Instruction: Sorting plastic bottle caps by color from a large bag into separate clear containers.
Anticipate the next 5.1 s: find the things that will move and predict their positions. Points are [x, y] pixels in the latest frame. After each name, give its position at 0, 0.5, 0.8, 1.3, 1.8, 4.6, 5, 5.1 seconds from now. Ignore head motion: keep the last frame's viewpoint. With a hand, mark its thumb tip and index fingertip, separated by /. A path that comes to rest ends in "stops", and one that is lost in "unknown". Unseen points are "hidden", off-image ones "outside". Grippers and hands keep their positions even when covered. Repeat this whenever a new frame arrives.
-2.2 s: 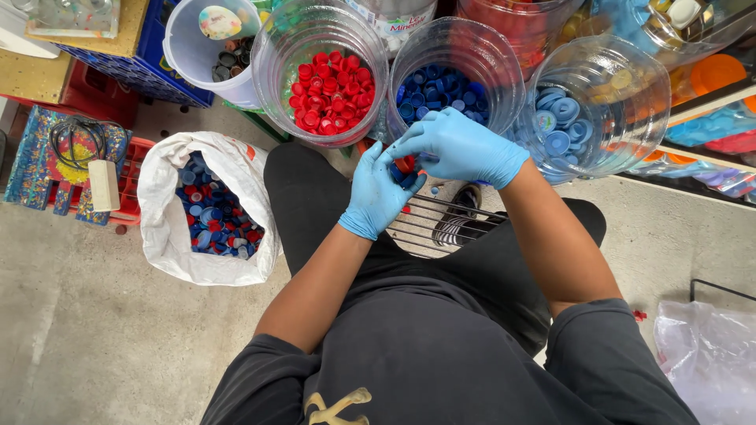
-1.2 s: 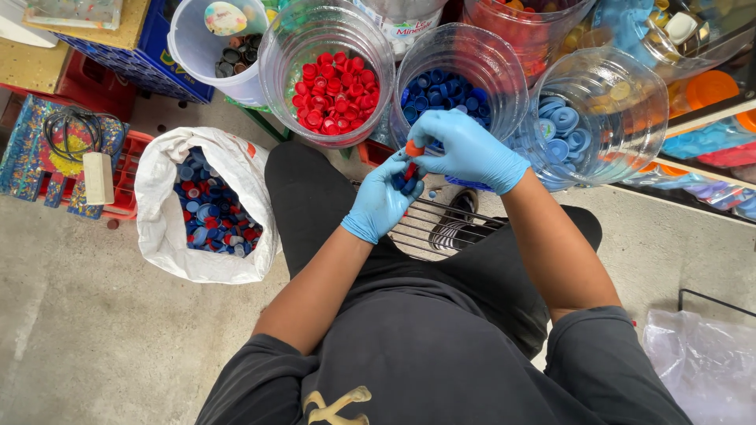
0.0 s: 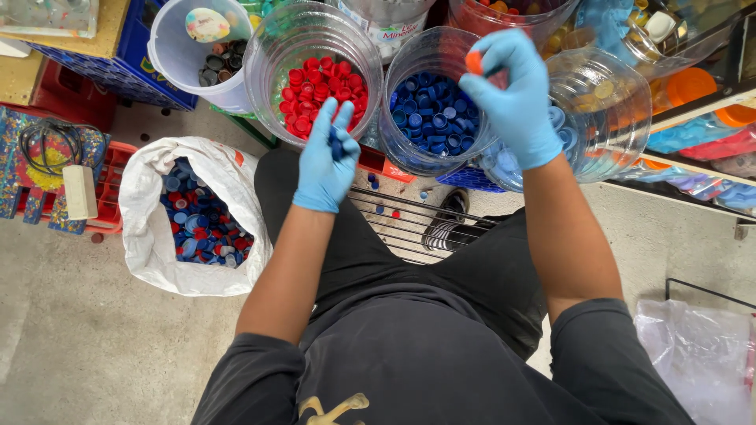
handful of mixed bottle caps: [335, 143] [372, 173] [385, 167] [394, 181] [402, 170] hidden hidden hidden
left hand: [330, 111]/[334, 101] [366, 146]/[377, 151] [374, 133]/[407, 135] [371, 130]/[407, 133] [368, 125]/[404, 118] unknown
right hand: [469, 75]/[484, 70] [514, 30]/[514, 23] [452, 84]/[442, 63] [414, 122]/[407, 95] [404, 179]/[404, 162] [413, 231]/[404, 222] stops

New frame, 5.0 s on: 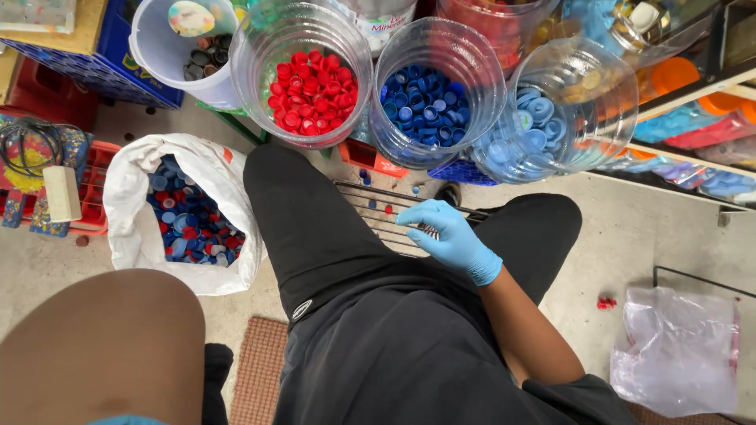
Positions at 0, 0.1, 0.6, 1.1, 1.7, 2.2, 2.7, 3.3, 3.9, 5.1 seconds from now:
handful of mixed bottle caps: hidden hidden hidden hidden hidden [219, 236] [199, 238] [184, 225] [237, 39] outside
white bottle cap: hidden hidden hidden hidden hidden [217, 221] [186, 221] [178, 214] [263, 25] outside
right hand: [408, 230]/[400, 224] [406, 231]/[397, 225] [411, 224]/[402, 218] [402, 228]/[397, 219] [405, 234]/[401, 225] [406, 228]/[402, 222] [403, 228]/[400, 220] [396, 222]/[390, 214] [395, 199]/[388, 194] [395, 198]/[386, 190]

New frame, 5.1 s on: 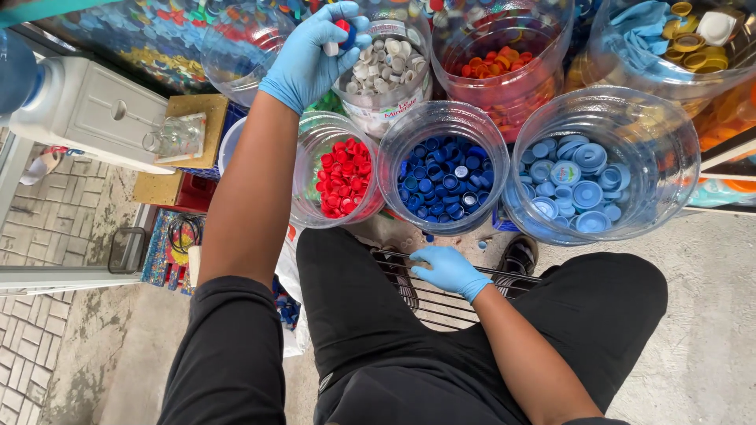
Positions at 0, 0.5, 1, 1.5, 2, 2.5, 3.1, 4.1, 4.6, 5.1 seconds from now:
handful of mixed bottle caps: [341, 35] [378, 77] [373, 82] [330, 103] [295, 119] hidden hidden hidden hidden hidden
red bottle cap: [341, 26] [382, 67] [382, 80] [323, 122] hidden hidden hidden hidden hidden hidden
left hand: [344, 40]/[352, 12] [387, 84]/[399, 67] [402, 96]/[403, 78] [316, 119]/[324, 97] [316, 97]/[309, 106] [339, 5]/[340, 0] [363, 42]/[352, 36] [248, 275]/[246, 269] [275, 279]/[264, 280] [292, 272]/[275, 266]
right hand: [414, 268]/[410, 258] [414, 268]/[412, 257] [414, 270]/[412, 258] [413, 270]/[412, 261] [415, 271]/[413, 258] [420, 271]/[418, 257] [420, 271]/[418, 258] [429, 272]/[429, 265] [444, 274]/[443, 266] [447, 272]/[448, 266]

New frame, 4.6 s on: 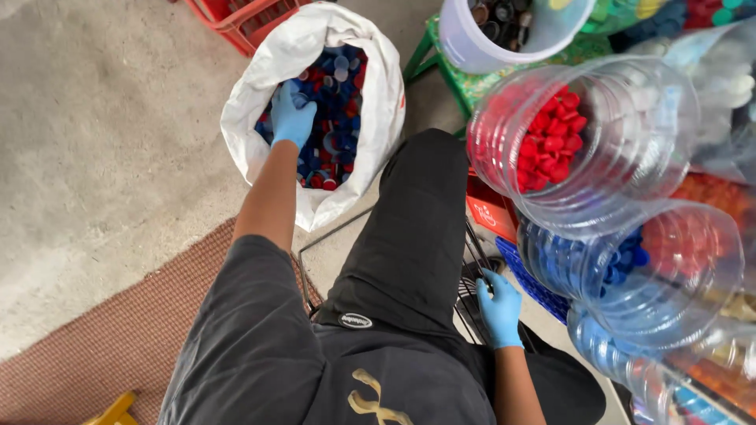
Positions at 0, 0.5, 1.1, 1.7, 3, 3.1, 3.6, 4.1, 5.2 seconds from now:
handful of mixed bottle caps: hidden hidden [322, 123] [300, 119] [308, 117] [325, 113] [644, 118] [731, 125] outside
red bottle cap: hidden hidden hidden [305, 99] [320, 95] [338, 92] [659, 147] hidden hidden
left hand: [314, 104]/[296, 85] [349, 127]/[325, 88] [335, 134]/[331, 123] [310, 99]/[299, 94] [322, 95]/[315, 94] [339, 92]/[334, 90] [656, 139]/[666, 140] [716, 151]/[752, 148] [751, 314]/outside
right hand: [479, 280]/[481, 271] [480, 279]/[482, 271] [477, 273]/[480, 271] [476, 270]/[479, 267] [487, 278]/[484, 269] [486, 277]/[484, 268] [492, 285]/[485, 273] [496, 294]/[491, 274] [495, 281]/[489, 266]

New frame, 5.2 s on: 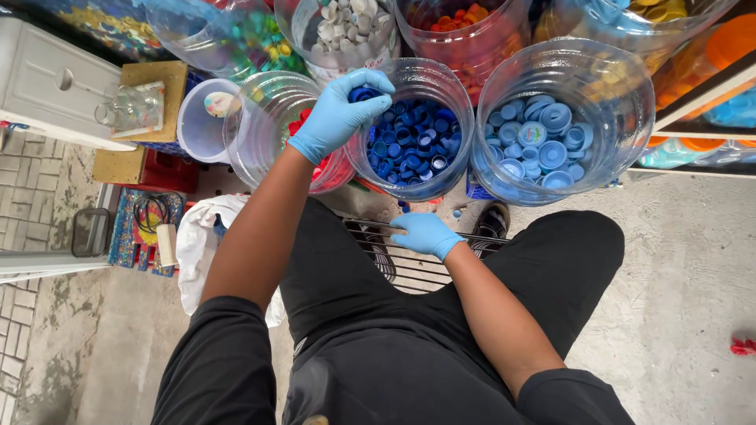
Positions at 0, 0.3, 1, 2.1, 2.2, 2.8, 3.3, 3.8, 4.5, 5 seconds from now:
handful of mixed bottle caps: [365, 97] [357, 100] [391, 114] [480, 129] [469, 132] [481, 130] [491, 128] [491, 128] [451, 145] [348, 171]
light blue bottle cap: hidden hidden hidden [518, 111] [506, 119] [517, 120] [525, 117] [539, 118] hidden hidden
white bottle cap: hidden hidden hidden hidden hidden hidden hidden [519, 122] [498, 130] hidden
glossy dark blue cap: hidden hidden hidden hidden hidden [484, 115] [489, 130] [489, 131] [448, 146] [348, 171]
left hand: [389, 101]/[391, 94] [379, 107]/[389, 92] [414, 116]/[433, 90] [511, 109]/[536, 95] [500, 121]/[523, 104] [518, 127]/[524, 98] [522, 132]/[528, 94] [523, 131]/[530, 101] [471, 148]/[478, 117] [376, 167]/[367, 162]
right hand: [393, 236]/[393, 230] [393, 238]/[402, 237] [390, 239]/[394, 230] [499, 186]/[478, 185] [536, 136]/[553, 115] [519, 119]/[529, 101] [522, 125]/[536, 108] [534, 126]/[555, 106] [494, 130]/[501, 112] unknown

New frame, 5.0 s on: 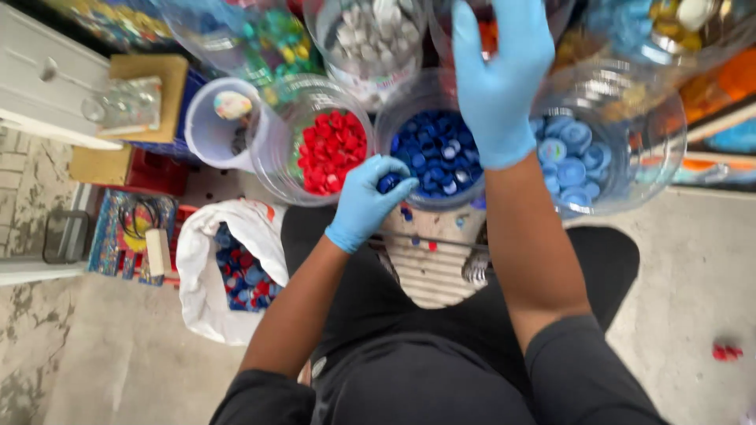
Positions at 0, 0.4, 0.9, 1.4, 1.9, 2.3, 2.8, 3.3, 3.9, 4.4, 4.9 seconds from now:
handful of mixed bottle caps: [389, 182] [407, 167] [415, 166] [425, 181] [421, 184] [429, 183] [419, 183] [421, 184] [412, 191] [416, 195] [406, 184]
glossy dark blue cap: [389, 182] [407, 165] [481, 148] hidden hidden hidden hidden hidden hidden hidden hidden
pale blue bottle cap: hidden hidden hidden hidden hidden hidden hidden [422, 182] [440, 164] [442, 164] [473, 148]
left hand: [419, 179]/[409, 174] [423, 172]/[415, 159] [432, 173]/[437, 161] [434, 187]/[449, 142] [424, 199]/[436, 130] [428, 193]/[441, 125] [426, 193]/[436, 154] [430, 196]/[438, 141] [440, 178]/[436, 155] [414, 157]/[438, 163] [415, 155]/[430, 146]

